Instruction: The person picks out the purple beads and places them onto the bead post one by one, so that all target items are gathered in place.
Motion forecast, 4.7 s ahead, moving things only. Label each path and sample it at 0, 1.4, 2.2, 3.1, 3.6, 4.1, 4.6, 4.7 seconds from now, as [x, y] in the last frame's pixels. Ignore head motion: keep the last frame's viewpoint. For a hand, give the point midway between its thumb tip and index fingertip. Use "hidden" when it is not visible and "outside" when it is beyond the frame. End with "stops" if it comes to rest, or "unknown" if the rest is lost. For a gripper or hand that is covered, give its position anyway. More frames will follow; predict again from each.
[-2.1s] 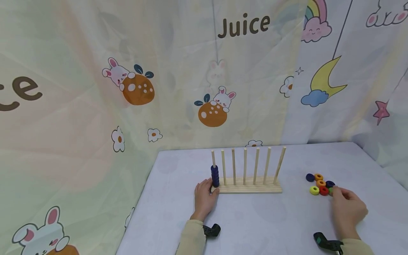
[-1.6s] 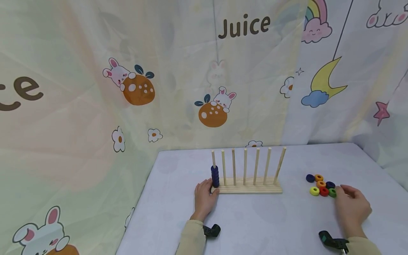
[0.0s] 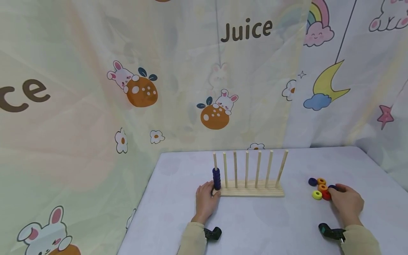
purple bead: [333, 188] [330, 183] [314, 181] [297, 178] [287, 180] [273, 181] [260, 179] [258, 178]
right hand: [339, 189] [338, 182] [318, 180] [300, 178] [289, 180] [274, 182] [261, 180] [259, 180]

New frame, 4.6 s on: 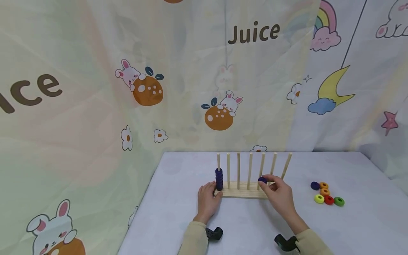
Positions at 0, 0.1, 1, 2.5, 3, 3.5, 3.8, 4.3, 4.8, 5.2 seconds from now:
purple bead: [263, 181] [261, 180] [249, 178] [230, 165] [225, 159] [222, 154] [219, 153] [219, 154] [219, 166] [219, 166]
right hand: [264, 182] [262, 181] [249, 179] [230, 167] [225, 160] [221, 155] [219, 153] [219, 154] [220, 155] [228, 154]

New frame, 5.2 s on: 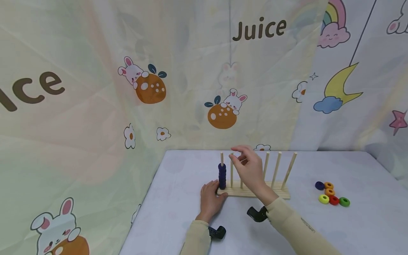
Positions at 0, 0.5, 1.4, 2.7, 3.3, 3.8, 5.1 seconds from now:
right hand: [232, 154] [244, 166] [266, 179] [296, 184] [313, 185] [321, 183] [329, 187]

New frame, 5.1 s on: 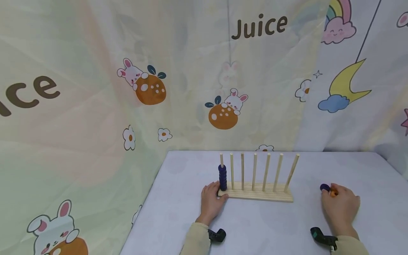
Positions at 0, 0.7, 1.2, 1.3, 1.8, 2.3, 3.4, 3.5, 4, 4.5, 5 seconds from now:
purple bead: [325, 188] [324, 188] [321, 189] [320, 189] [320, 189] [319, 182] [308, 176] [306, 176] [294, 176] [288, 178] [270, 180]
right hand: [334, 189] [331, 188] [327, 189] [326, 190] [325, 190] [324, 183] [310, 177] [308, 177] [297, 177] [290, 179] [271, 182]

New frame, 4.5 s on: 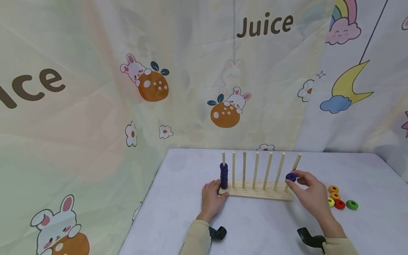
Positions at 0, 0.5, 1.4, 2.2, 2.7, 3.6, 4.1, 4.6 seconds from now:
purple bead: [291, 177] [273, 179] [252, 169] [239, 159] [231, 153] [224, 150] [224, 153] [224, 161]
right hand: [292, 178] [273, 181] [252, 172] [240, 160] [231, 154] [224, 151] [224, 154] [227, 155]

